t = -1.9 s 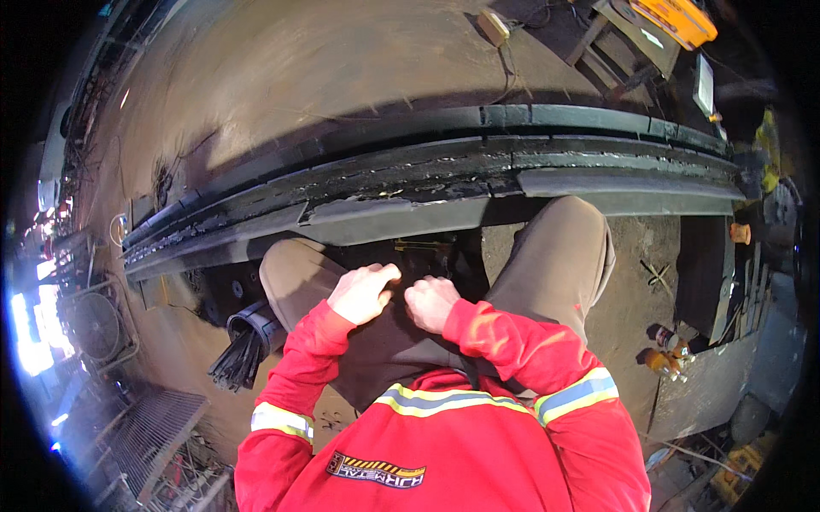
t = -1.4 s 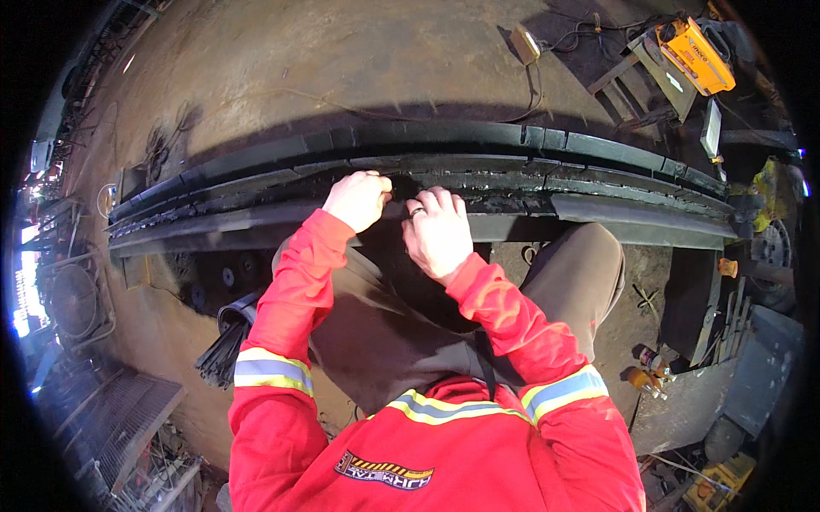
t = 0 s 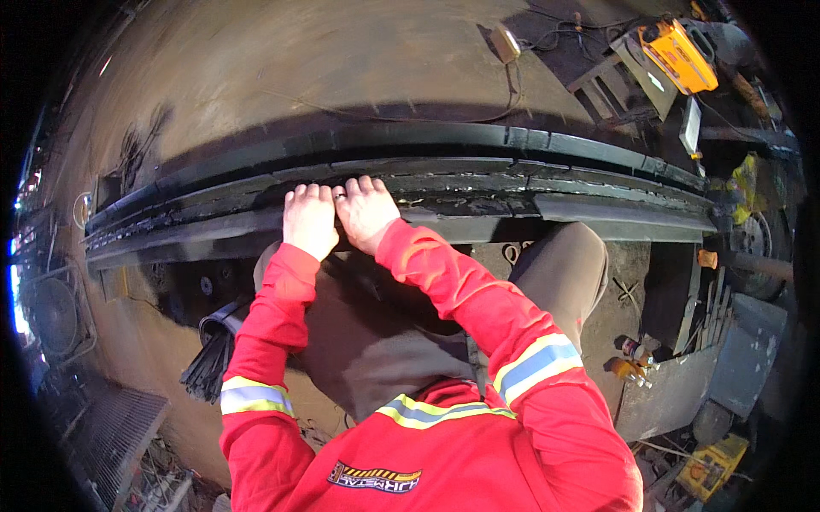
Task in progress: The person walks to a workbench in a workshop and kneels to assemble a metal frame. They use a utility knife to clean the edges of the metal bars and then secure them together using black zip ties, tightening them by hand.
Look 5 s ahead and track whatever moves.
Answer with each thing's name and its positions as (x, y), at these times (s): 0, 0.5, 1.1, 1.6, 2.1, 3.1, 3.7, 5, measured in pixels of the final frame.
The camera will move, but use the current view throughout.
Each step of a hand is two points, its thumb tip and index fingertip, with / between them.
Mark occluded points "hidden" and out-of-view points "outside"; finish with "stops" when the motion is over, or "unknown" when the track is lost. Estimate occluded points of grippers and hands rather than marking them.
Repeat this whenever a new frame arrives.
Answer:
long black metal bar with rubber edging: (407, 209) (407, 209) (407, 209) (407, 209) (407, 209) (407, 209) (407, 209) (350, 220)
left hand: (327, 222)/(323, 201) (331, 212)/(323, 195) (322, 210)/(320, 197) (325, 211)/(320, 194) (324, 219)/(320, 209) (337, 220)/(343, 199) (327, 221)/(325, 198) (327, 237)/(327, 211)
right hand: (344, 212)/(345, 197) (338, 207)/(343, 193) (344, 209)/(347, 192) (340, 209)/(343, 191) (332, 215)/(339, 208) (322, 230)/(324, 219) (314, 224)/(319, 207) (369, 227)/(372, 204)

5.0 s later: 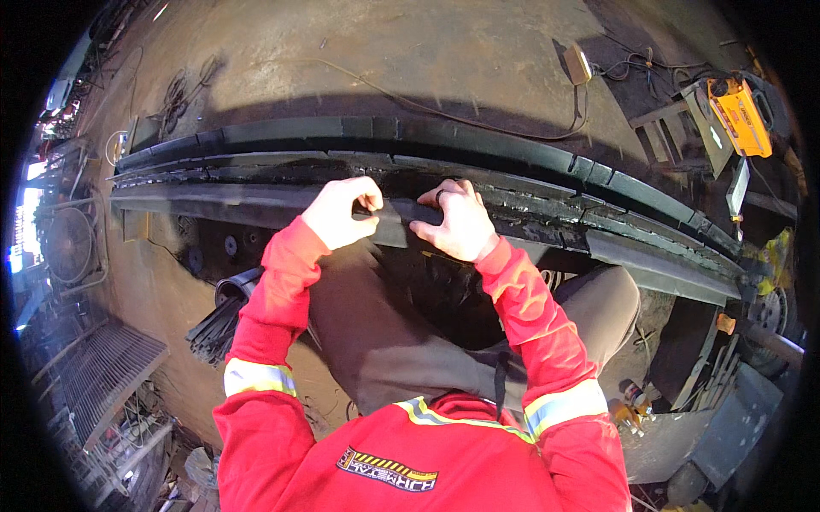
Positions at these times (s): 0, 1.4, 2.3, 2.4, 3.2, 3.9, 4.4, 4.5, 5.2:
long black metal bar with rubber edging: (400, 215) (413, 198) (419, 148) (423, 145) (475, 154) stops
left hand: (373, 229)/(379, 203) (376, 202)/(370, 185) (383, 156)/(361, 138) (383, 153)/(362, 136) (417, 173)/(413, 169) (440, 166)/(441, 159) (448, 175)/(450, 169) (451, 179)/(453, 173) (487, 178)/(495, 155)
right hand: (419, 227)/(425, 204) (458, 212)/(463, 200) (461, 172)/(468, 146) (466, 167)/(470, 142) (509, 264)/(516, 234) (583, 185)/(578, 183) (583, 184)/(585, 187) (582, 182)/(584, 184) (519, 216)/(523, 196)

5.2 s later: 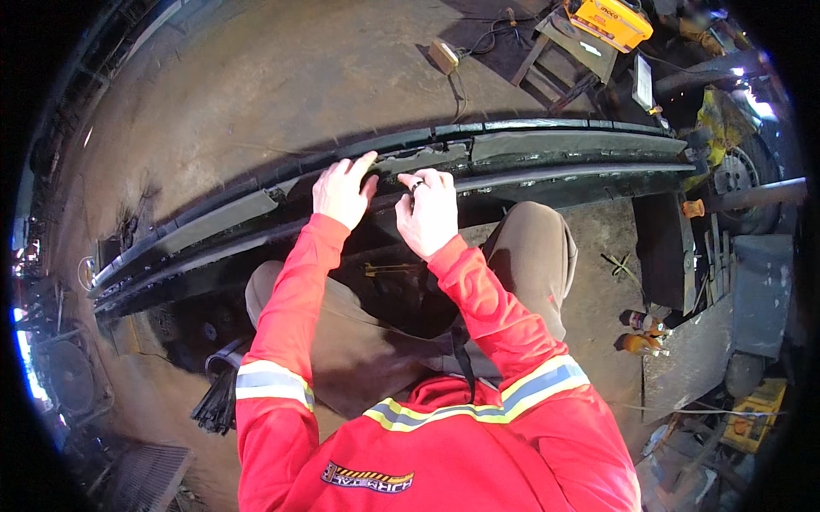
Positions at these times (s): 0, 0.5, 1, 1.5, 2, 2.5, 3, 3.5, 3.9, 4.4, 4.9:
long black metal bar with rubber edging: (387, 169) (387, 169) (387, 169) (387, 169) (387, 169) (387, 169) (387, 169) (387, 169) (387, 169) (380, 185) (383, 183)
left hand: (372, 180)/(369, 159) (367, 162)/(353, 161) (364, 165)/(356, 155) (299, 208)/(299, 193) (318, 200)/(318, 185) (303, 191)/(301, 178) (279, 201)/(277, 192) (301, 192)/(297, 182) (300, 184)/(296, 173) (299, 180)/(297, 171) (367, 176)/(355, 169)
right hand: (406, 197)/(402, 178) (388, 199)/(392, 179) (387, 197)/(389, 171) (356, 186)/(372, 161) (378, 163)/(384, 162) (377, 164)/(388, 166) (345, 188)/(355, 186) (377, 157)/(387, 162) (375, 155)/(389, 164) (360, 154)/(369, 159) (390, 157)/(400, 161)

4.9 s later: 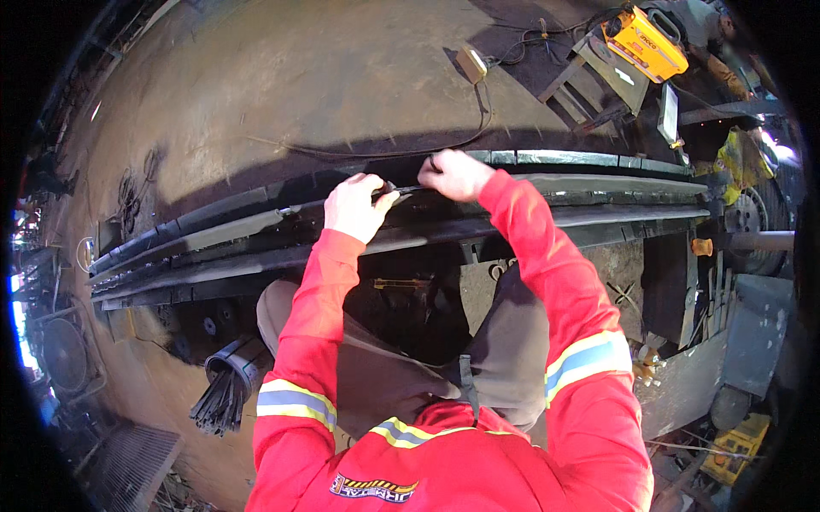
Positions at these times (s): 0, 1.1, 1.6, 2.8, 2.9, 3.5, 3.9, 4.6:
long black metal bar with rubber edging: (400, 193) (389, 230) (390, 234) (379, 231) stops
left hand: (390, 196)/(377, 187) (372, 221)/(371, 219) (385, 223)/(377, 222) (321, 184)/(318, 194) (300, 185)/(300, 198) (394, 305)/(395, 295) (394, 299)/(392, 292) (358, 282)/(359, 279)
right hand: (416, 177)/(424, 180) (417, 230)/(421, 221) (388, 230)/(391, 224) (335, 196)/(329, 195) (325, 187)/(318, 185) (382, 235)/(393, 235) (395, 224)/(412, 218) (392, 261)/(400, 257)

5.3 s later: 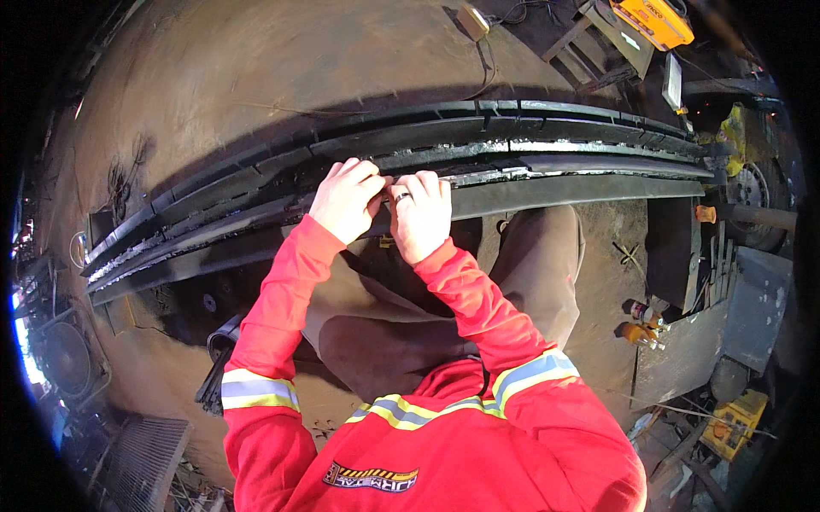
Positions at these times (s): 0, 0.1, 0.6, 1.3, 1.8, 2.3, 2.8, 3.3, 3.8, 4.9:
torn black rubber scrap: hidden hidden hidden hidden hidden hidden (400, 191) (404, 185) (402, 190) (415, 198)
left hand: (378, 198)/(386, 185) (381, 198)/(390, 186) (387, 198)/(388, 207) (386, 185)/(384, 194) (381, 182)/(375, 188) (383, 181)/(386, 188) (393, 197)/(387, 197) (397, 198)/(393, 196) (399, 209)/(392, 205) (411, 216)/(401, 215)
right hand: (394, 200)/(396, 190) (395, 206)/(396, 193) (398, 209)/(399, 204) (392, 221)/(395, 207) (391, 207)/(392, 205) (395, 181)/(393, 189) (395, 185)/(396, 189) (404, 190)/(406, 194) (404, 180)/(411, 194) (420, 173)/(421, 187)

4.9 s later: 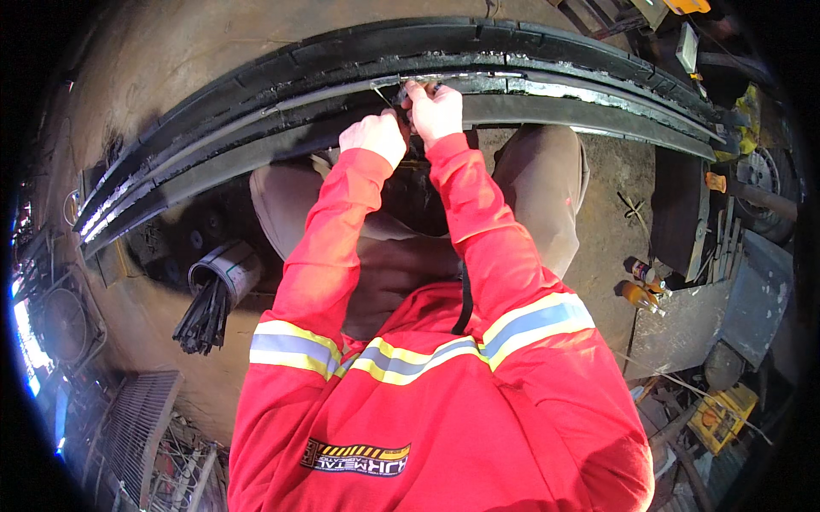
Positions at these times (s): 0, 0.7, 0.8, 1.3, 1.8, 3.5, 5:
torn black rubber scrap: (401, 108) (406, 113) (404, 115) (411, 118) (399, 117) (382, 147) hidden
left hand: (396, 125)/(386, 127) (407, 131)/(397, 136) (406, 132)/(397, 139) (414, 141)/(407, 145) (397, 135)/(390, 144) (408, 172)/(395, 159) (373, 91)/(349, 81)
right hand: (407, 81)/(407, 96) (415, 93)/(414, 98) (413, 92)/(413, 97) (417, 82)/(416, 96) (423, 82)/(412, 93) (421, 82)/(417, 90) (403, 159)/(399, 150)

